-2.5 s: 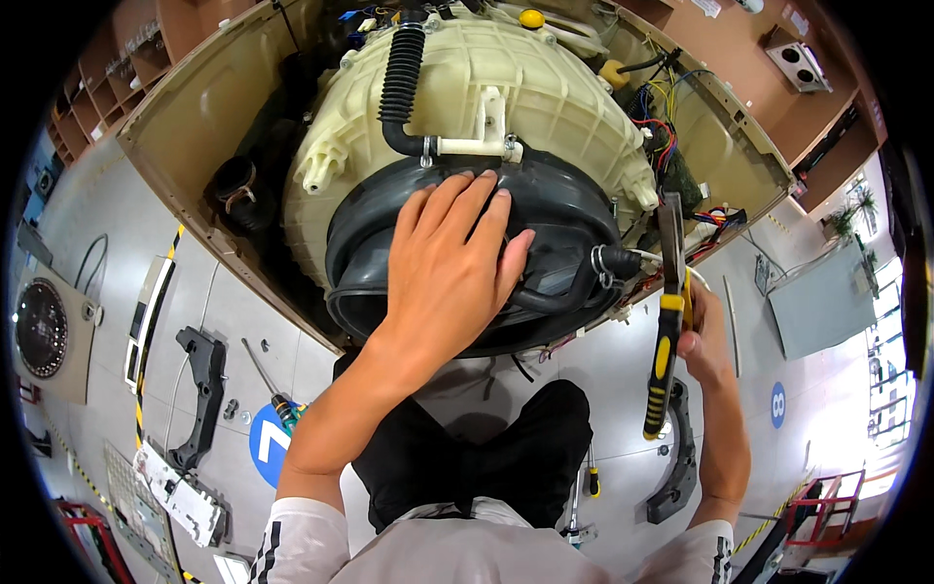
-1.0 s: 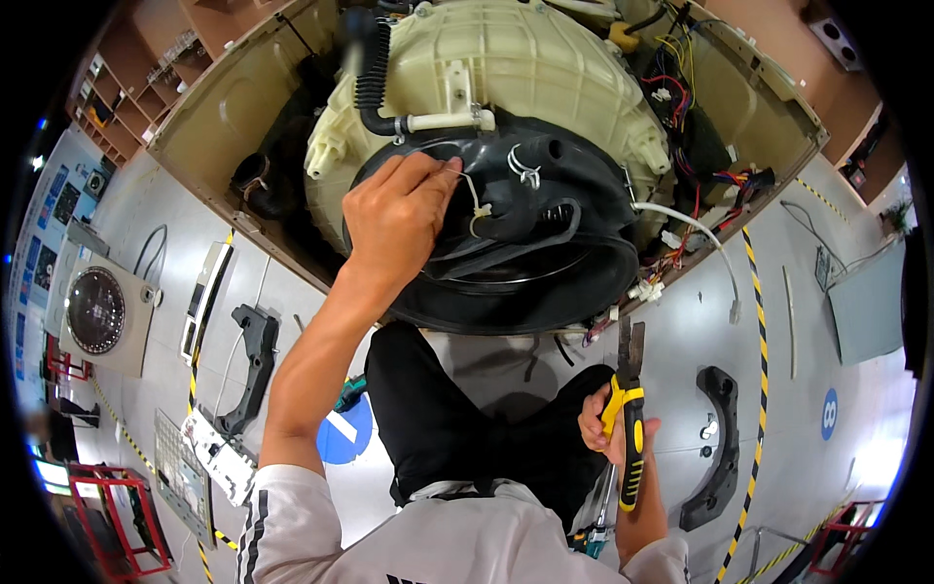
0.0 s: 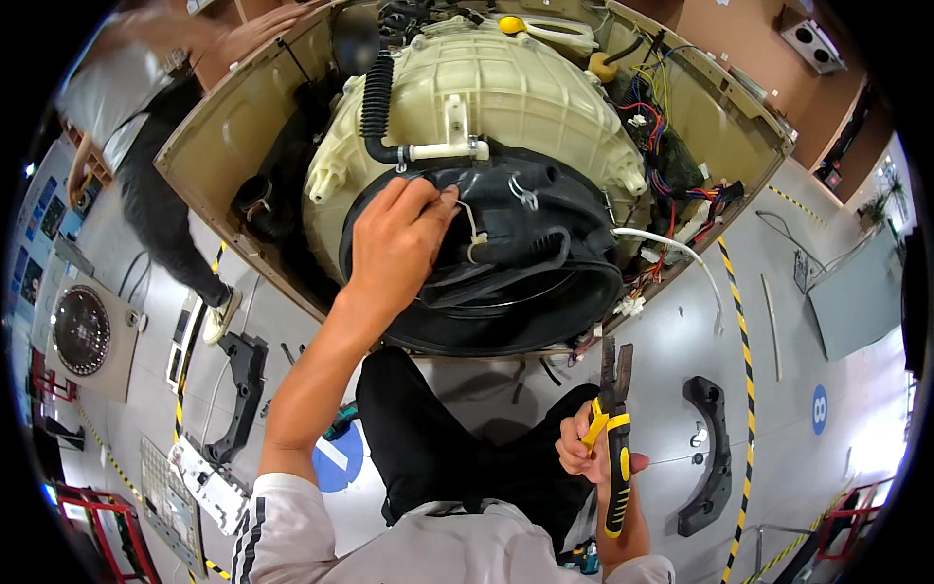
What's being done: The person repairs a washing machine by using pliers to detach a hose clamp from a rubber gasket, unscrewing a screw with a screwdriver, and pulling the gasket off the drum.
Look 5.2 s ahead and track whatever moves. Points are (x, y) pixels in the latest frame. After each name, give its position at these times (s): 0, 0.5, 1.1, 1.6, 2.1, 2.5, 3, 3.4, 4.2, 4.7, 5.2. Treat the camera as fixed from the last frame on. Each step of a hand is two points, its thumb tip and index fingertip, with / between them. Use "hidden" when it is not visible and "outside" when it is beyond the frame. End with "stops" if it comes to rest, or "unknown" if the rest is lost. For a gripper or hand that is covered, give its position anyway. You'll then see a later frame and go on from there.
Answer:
yellow and black pliers: (613, 420) (642, 422) (667, 169) (540, 54) (523, 54) (508, 50) stops
black rubber door gasket: (489, 255) (493, 257) (474, 256) (489, 256) (496, 257) (488, 261) (486, 260) (486, 259) (479, 249) (417, 241) (490, 281)
short black rubber hose: (514, 216) (442, 161) (502, 288) (534, 310) (531, 301) (531, 307) (528, 308) (525, 298) (322, 190) (225, 144) hidden
small metal hose clamp: (473, 147) (473, 147) (473, 147) (473, 147) (473, 147) (476, 145) (484, 146) (474, 140) (705, 389) hidden hidden
left hand: (448, 213)/(455, 195) (403, 225)/(432, 193) (460, 307)/(466, 268) (472, 311)/(482, 274) (480, 309)/(481, 266) (473, 309)/(478, 267) (468, 311)/(476, 267) (472, 306)/(474, 264) (412, 273)/(419, 238) (282, 216)/(275, 185) (376, 265)/(342, 209)
right hand: (649, 455)/(584, 431) (685, 468)/(605, 407) (646, 199)/(652, 151) (489, 43)/(509, 33) (476, 35)/(509, 29) (484, 151)/(496, 130) (495, 145)/(499, 146) (478, 138)/(484, 142) (720, 380)/(717, 372) (595, 520)/(596, 520) (595, 466)/(594, 465)

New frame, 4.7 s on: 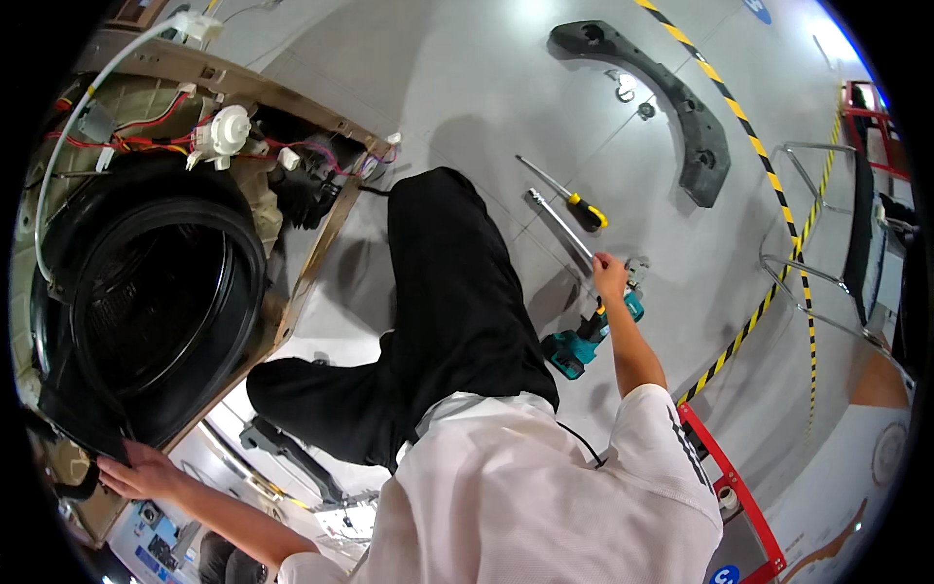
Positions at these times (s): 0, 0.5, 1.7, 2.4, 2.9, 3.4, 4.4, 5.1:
black rubber door gasket: (150, 307) (168, 294) stops
short black rubber hose: (76, 485) hidden hidden hidden hidden hidden hidden (43, 378)
left hand: (110, 441)/(94, 439) (113, 449)/(87, 457) (497, 474)/(523, 463) outside outside outside unknown
right hand: (597, 258)/(600, 255) (544, 206)/(543, 205) (412, 328)/(417, 321) (437, 420)/(439, 409) (444, 451)/(443, 442) (357, 486)/(348, 482) unknown

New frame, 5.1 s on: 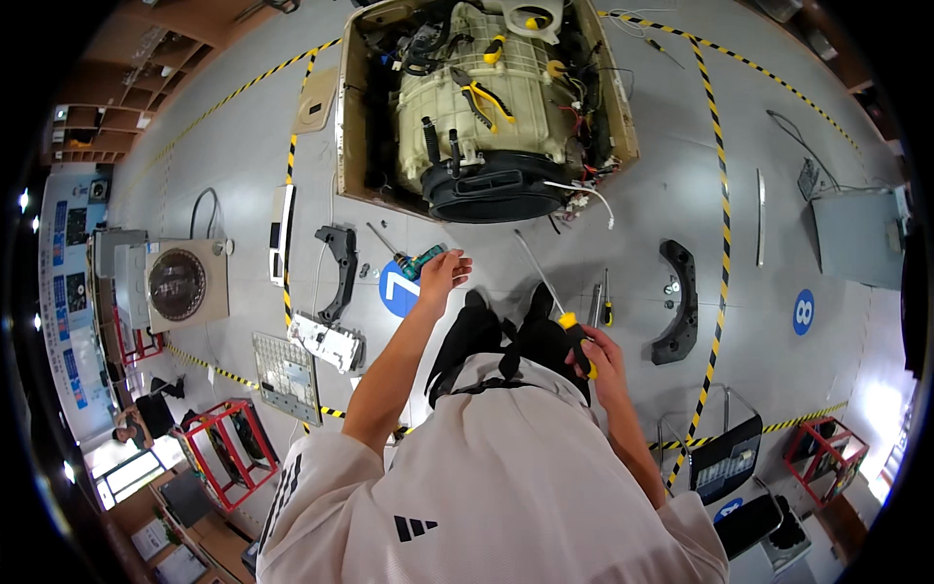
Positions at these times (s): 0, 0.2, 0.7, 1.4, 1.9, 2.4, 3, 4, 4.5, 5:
black rubber door gasket: (493, 188) (493, 188) (512, 186) (507, 206) (508, 198) (508, 184) stops
short black rubber hose: (454, 149) (454, 149) (465, 155) (442, 174) (432, 162) (470, 164) stops
long screwdriver with yellow and black handle: (566, 318) (577, 312) (506, 252) (540, 243) (568, 227) (561, 229) (495, 186) (499, 171) (500, 164) (501, 155)
left hand: (453, 250)/(462, 254) (442, 229)/(450, 234) (451, 190)/(460, 193) (438, 205)/(447, 205) (432, 202)/(440, 208) (487, 215)/(494, 232) (506, 191)/(495, 194) (505, 175)/(496, 169) (492, 168)/(497, 151) (493, 160)/(503, 147)
right hand: (583, 342)/(575, 327) (592, 335)/(585, 322) (526, 264)/(526, 254) (550, 261)/(548, 259) (574, 239)/(563, 244) (571, 236)/(557, 240) (526, 212)/(514, 220) (526, 162)/(522, 168) (528, 164)/(523, 165) (530, 158)/(520, 158)

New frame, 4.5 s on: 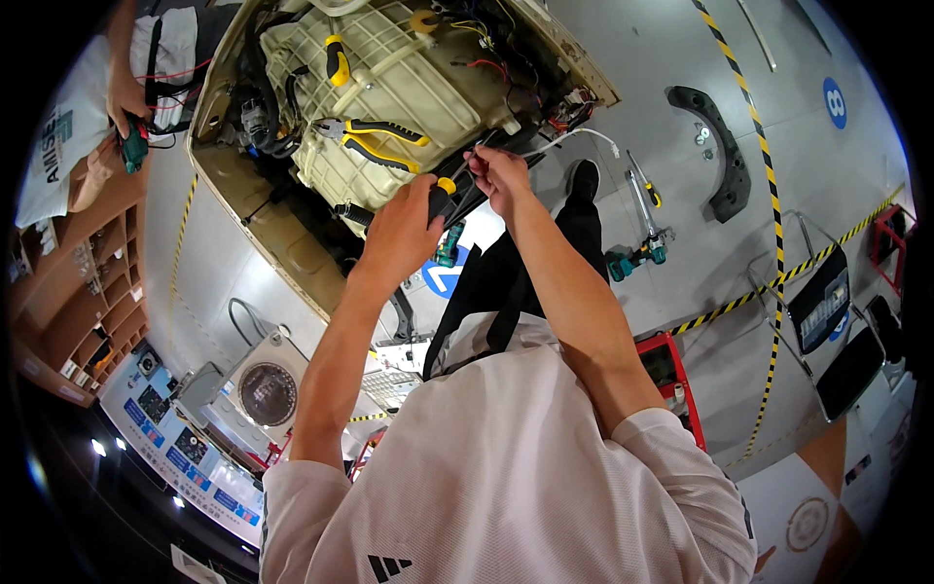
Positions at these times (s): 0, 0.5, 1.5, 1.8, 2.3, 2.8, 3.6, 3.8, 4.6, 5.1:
long screwdriver with yellow and black handle: (447, 184) (440, 182) (406, 168) (410, 172) (406, 173) (413, 176) (408, 169) (403, 171) (418, 183) (421, 183)
left hand: (440, 214)/(432, 186) (434, 213)/(434, 187) (374, 190)/(367, 176) (384, 196)/(377, 177) (374, 204)/(365, 183) (383, 197)/(372, 184) (372, 202)/(356, 176) (363, 206)/(350, 185) (394, 218)/(381, 194) (395, 215)/(383, 195)
right hand: (477, 145)/(473, 151) (474, 144)/(464, 152) (458, 135)/(451, 144) (457, 137)/(451, 146) (462, 137)/(454, 145) (463, 136)/(457, 142) stops

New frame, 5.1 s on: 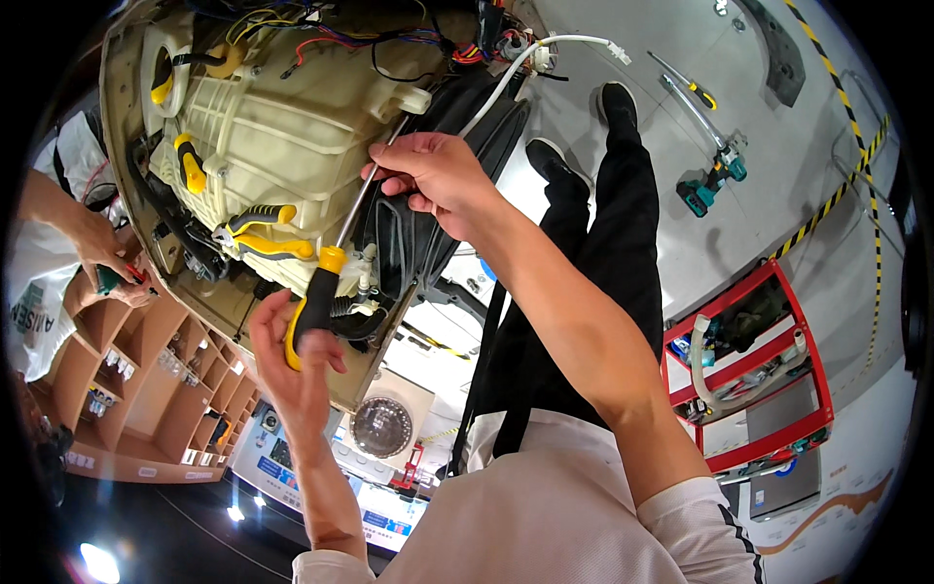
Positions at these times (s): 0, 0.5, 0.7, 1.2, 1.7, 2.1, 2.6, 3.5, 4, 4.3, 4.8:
long screwdriver with yellow and black handle: (334, 255) (382, 287) (461, 303) (528, 162) (480, 121) (450, 121) (471, 143) (495, 170) (494, 175) (502, 179) (487, 168)
left hand: (313, 323)/(295, 297) (357, 357)/(345, 328) (446, 379)/(429, 345) (442, 266)/(401, 224) (445, 262)/(418, 224) (444, 262)/(420, 226) (447, 261)/(423, 224) (437, 262)/(414, 228) (431, 253)/(403, 219) (431, 225)/(400, 200) (429, 202)/(384, 175)
right hand: (372, 148)/(376, 162) (386, 177)/(391, 172) (437, 256)/(442, 212) (558, 180)/(512, 143) (548, 118)/(479, 98) (513, 104)/(455, 97) (405, 112)/(407, 104) (526, 197)/(487, 159) (511, 197)/(481, 161) (500, 183)/(499, 158) (484, 174)/(501, 191)

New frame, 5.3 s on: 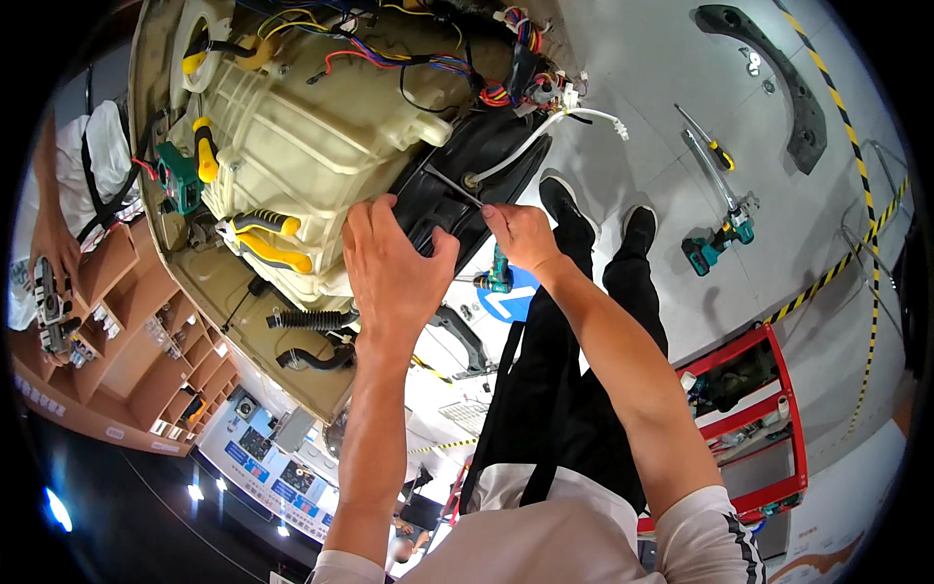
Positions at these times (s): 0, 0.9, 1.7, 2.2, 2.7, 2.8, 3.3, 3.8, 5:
black rubber door gasket: (460, 187) (457, 196) (463, 196) (463, 207) (467, 208) (467, 210) (446, 205) stops
long screwdriver with yellow and black handle: (486, 209) (498, 223) (479, 214) (493, 220) (548, 285) (520, 315) (409, 328) (380, 289) (341, 271)
left hand: (429, 230)/(394, 202) (430, 257)/(399, 210) (420, 232)/(399, 188) (408, 247)/(393, 196) (410, 256)/(402, 212) (405, 271)/(403, 228) (451, 427)/(383, 351) (393, 377)/(358, 342) (326, 354)/(299, 316)
right hand: (482, 210)/(493, 224) (496, 229)/(526, 263) (476, 218)/(488, 239) (496, 227)/(531, 261) (544, 276)/(544, 311) (519, 287)/(505, 315) (414, 274)/(395, 315) (391, 241)/(376, 273) (371, 232)/(347, 229)

